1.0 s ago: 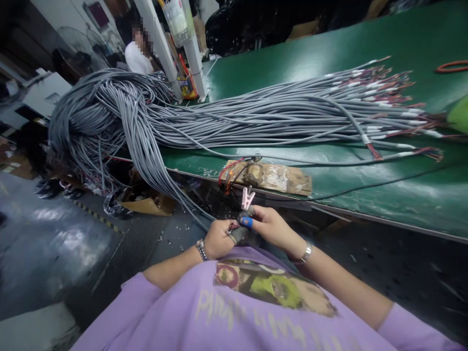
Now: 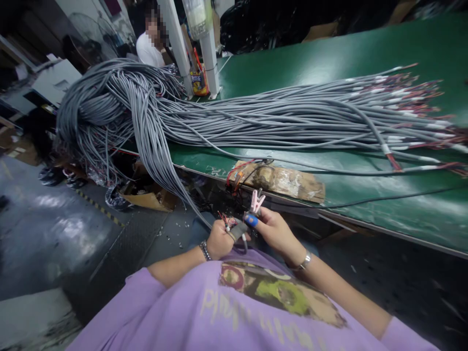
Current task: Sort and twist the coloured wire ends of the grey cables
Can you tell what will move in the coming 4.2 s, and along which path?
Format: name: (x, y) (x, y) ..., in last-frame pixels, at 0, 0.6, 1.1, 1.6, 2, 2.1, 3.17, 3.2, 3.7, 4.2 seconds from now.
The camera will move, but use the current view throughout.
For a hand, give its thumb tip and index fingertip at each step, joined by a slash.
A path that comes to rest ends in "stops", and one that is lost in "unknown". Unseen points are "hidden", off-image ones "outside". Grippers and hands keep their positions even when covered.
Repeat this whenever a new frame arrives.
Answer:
left hand: (253, 226)/(248, 239) (249, 222)/(246, 236) (251, 221)/(246, 235) (253, 223)/(245, 236) (246, 220)/(243, 235) (245, 219)/(244, 233) (254, 229)/(244, 240) (254, 229)/(243, 240) (258, 236)/(247, 245) (245, 222)/(242, 232)
right hand: (243, 217)/(249, 222) (245, 214)/(251, 222) (242, 217)/(245, 221) (242, 215)/(245, 220) (240, 215)/(245, 220) (240, 215)/(245, 221) (245, 225)/(250, 216) (245, 225)/(250, 216) (245, 225)/(244, 216) (253, 206)/(253, 210)

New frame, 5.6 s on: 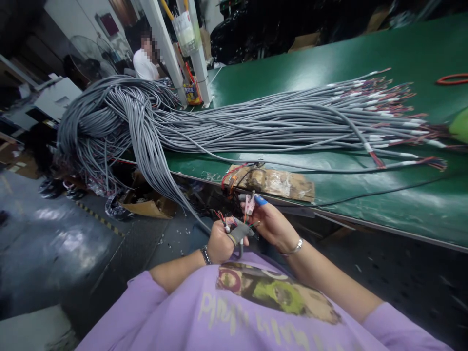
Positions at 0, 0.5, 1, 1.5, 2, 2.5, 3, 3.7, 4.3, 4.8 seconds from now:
right hand: (254, 195)/(245, 199) (254, 194)/(246, 198) (254, 195)/(245, 200) (250, 195)/(247, 199) (255, 191)/(247, 198) (251, 195)/(245, 199) (258, 204)/(247, 214) (244, 221)/(252, 228) (254, 196)/(245, 209) (241, 219)/(246, 220)

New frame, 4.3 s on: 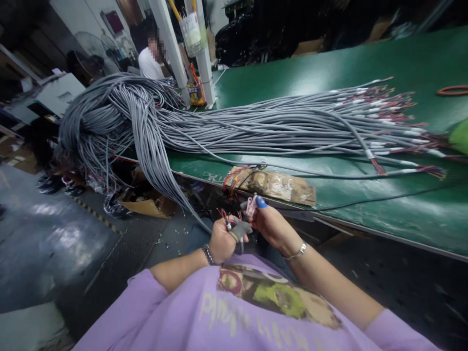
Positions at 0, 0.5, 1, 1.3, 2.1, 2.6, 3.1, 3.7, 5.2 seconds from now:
right hand: (256, 198)/(246, 211) (242, 221)/(247, 222) (257, 197)/(249, 207) (253, 194)/(244, 199) (251, 197)/(244, 201) (255, 193)/(242, 201) (255, 196)/(244, 201) (251, 197)/(247, 201) (243, 219)/(245, 223)

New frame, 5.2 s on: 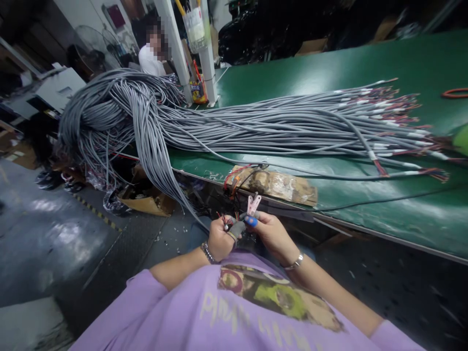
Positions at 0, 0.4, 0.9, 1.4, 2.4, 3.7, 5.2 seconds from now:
grey cable with coloured wire ends: (232, 226) (233, 226) (232, 225) (238, 222) (236, 227) stops
left hand: (249, 223)/(238, 234) (254, 229)/(241, 235) (249, 222)/(243, 234) (259, 221)/(245, 234) (253, 228)/(250, 231) (255, 230)/(250, 241) (252, 226)/(245, 236)
right hand: (243, 219)/(245, 223) (244, 220)/(243, 222) (254, 206)/(250, 215) (255, 195)/(245, 200) (256, 225)/(256, 222) (249, 227)/(254, 228) (247, 223)/(250, 227)

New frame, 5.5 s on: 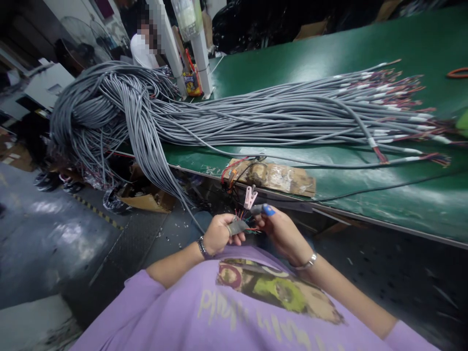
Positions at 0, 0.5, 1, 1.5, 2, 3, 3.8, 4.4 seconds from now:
left hand: (251, 221)/(241, 232) (253, 223)/(247, 231) (253, 221)/(248, 228) (255, 222)/(247, 232) (258, 220)/(250, 230) (255, 221)/(248, 229) (255, 218)/(248, 226) (254, 217)/(250, 226)
right hand: (261, 203)/(258, 216) (254, 190)/(250, 206) (254, 184)/(246, 195) (251, 189)/(243, 195) (253, 187)/(244, 199) (254, 188)/(243, 195) (255, 185)/(244, 196) (249, 190)/(244, 197)

